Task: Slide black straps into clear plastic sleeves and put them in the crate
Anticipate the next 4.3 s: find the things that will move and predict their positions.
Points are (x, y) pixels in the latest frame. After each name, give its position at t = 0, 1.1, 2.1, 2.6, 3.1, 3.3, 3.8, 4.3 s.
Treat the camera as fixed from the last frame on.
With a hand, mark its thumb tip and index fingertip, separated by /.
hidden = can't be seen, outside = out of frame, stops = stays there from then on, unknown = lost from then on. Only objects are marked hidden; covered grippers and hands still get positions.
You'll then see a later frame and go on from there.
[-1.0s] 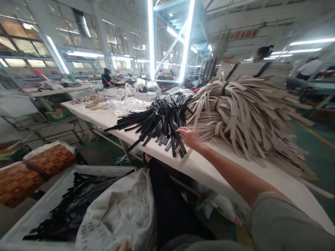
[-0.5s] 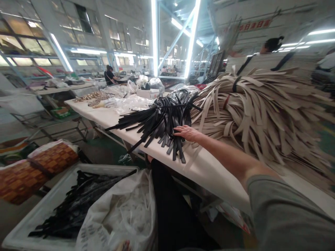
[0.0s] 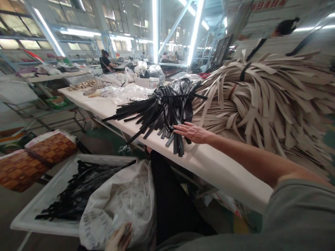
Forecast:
bunch of black straps: (177, 139) (176, 139) (191, 98) (179, 139) hidden hidden outside outside
right hand: (187, 135)/(174, 132) (170, 145)/(170, 146) (186, 90)/(186, 99) unknown

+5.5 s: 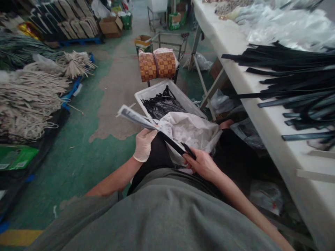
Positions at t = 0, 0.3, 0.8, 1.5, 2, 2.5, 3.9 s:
bunch of black straps: (189, 151) (183, 157) (184, 150) (187, 159) (183, 153) (174, 150) (181, 147)
black strap: (165, 137) (159, 152) (166, 149) (169, 157) (167, 153) (162, 147) (167, 143)
clear plastic sleeve: (137, 118) (132, 136) (142, 138) (147, 143) (146, 142) (150, 141) (158, 140)
left hand: (158, 132)/(156, 128) (151, 144)/(149, 148) (160, 143)/(159, 146) (155, 142)/(159, 143) (156, 143)/(158, 144) (164, 143)/(165, 146) (174, 145)/(177, 148)
right hand: (183, 154)/(185, 160) (177, 160)/(183, 167) (177, 153)/(182, 157) (180, 163)/(185, 168) (177, 156)/(181, 160) (171, 154)/(176, 159) (175, 153)/(179, 158)

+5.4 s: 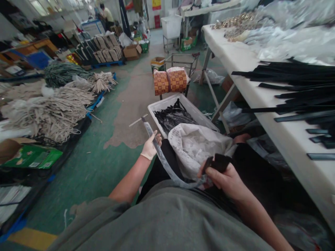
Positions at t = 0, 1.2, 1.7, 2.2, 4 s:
bunch of black straps: (219, 164) (201, 152) (226, 163) (224, 165) hidden
black strap: (166, 166) (199, 154) (188, 120) (180, 106) (175, 118)
clear plastic sleeve: (169, 169) (205, 174) (195, 132) (182, 108) (175, 120)
left hand: (154, 135)/(156, 132) (202, 121)/(207, 125) (184, 102)/(184, 106) (179, 91)/(176, 92) (177, 132)/(175, 133)
right hand: (204, 167)/(200, 172) (194, 155)/(196, 158) (215, 162)/(210, 158) (215, 163)/(210, 161) unknown

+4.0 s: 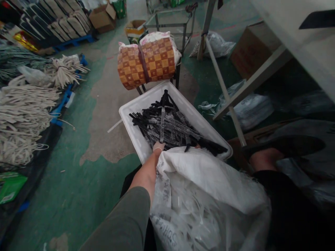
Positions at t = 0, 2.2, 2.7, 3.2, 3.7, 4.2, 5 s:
left hand: (166, 144)/(164, 144) (189, 120)/(189, 119) (179, 133)/(179, 128) (172, 135)/(172, 129) outside outside outside

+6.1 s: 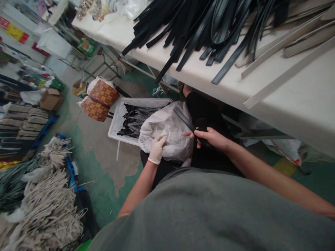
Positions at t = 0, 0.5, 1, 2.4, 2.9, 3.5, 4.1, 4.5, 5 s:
bunch of black straps: (202, 130) (168, 133) (164, 126) (189, 160) (159, 172) (161, 171) (167, 168) (177, 176) (188, 184)
black strap: (186, 121) (155, 131) (152, 124) (169, 160) (122, 183) (153, 171) (156, 171) (159, 174) (160, 171)
clear plastic sleeve: hidden hidden hidden (147, 149) (66, 208) (136, 169) (134, 169) (135, 167) (137, 166)
left hand: (167, 136)/(167, 135) (173, 155)/(171, 147) (184, 166)/(185, 168) (160, 152)/(163, 153) (117, 185)/(121, 176) (147, 167)/(151, 165) (145, 166)/(150, 163) (140, 164)/(144, 162) (145, 162)/(149, 160)
right hand: (192, 133)/(190, 139) (163, 141)/(163, 143) (158, 133)/(158, 134) (178, 165)/(188, 170) (152, 179)/(161, 180) (159, 177)/(168, 177) (161, 174)/(170, 174) (172, 189)/(166, 177) (176, 184)/(171, 186)

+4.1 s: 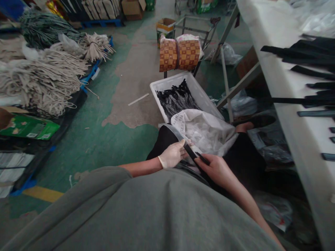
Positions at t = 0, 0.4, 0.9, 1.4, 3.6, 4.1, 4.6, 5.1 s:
bunch of black straps: (203, 159) (222, 176) (247, 192) (206, 154) (286, 127) (241, 174) (243, 168) (224, 145)
black strap: (189, 151) (194, 156) (201, 156) (190, 145) hidden hidden hidden hidden
clear plastic sleeve: (173, 130) (173, 130) (174, 131) (180, 136) hidden hidden hidden hidden
clear plastic sleeve: hidden hidden hidden hidden hidden hidden (207, 115) (217, 135)
left hand: (184, 139)/(188, 141) (179, 133)/(183, 135) (183, 136)/(188, 138) (194, 151)/(201, 157) unknown
right hand: (195, 157)/(197, 164) (208, 177)/(202, 164) (225, 180)/(219, 177) (200, 153)/(196, 152) (276, 121)/(271, 118) (233, 166)/(226, 162) (236, 161)/(227, 158) (211, 142)/(206, 144)

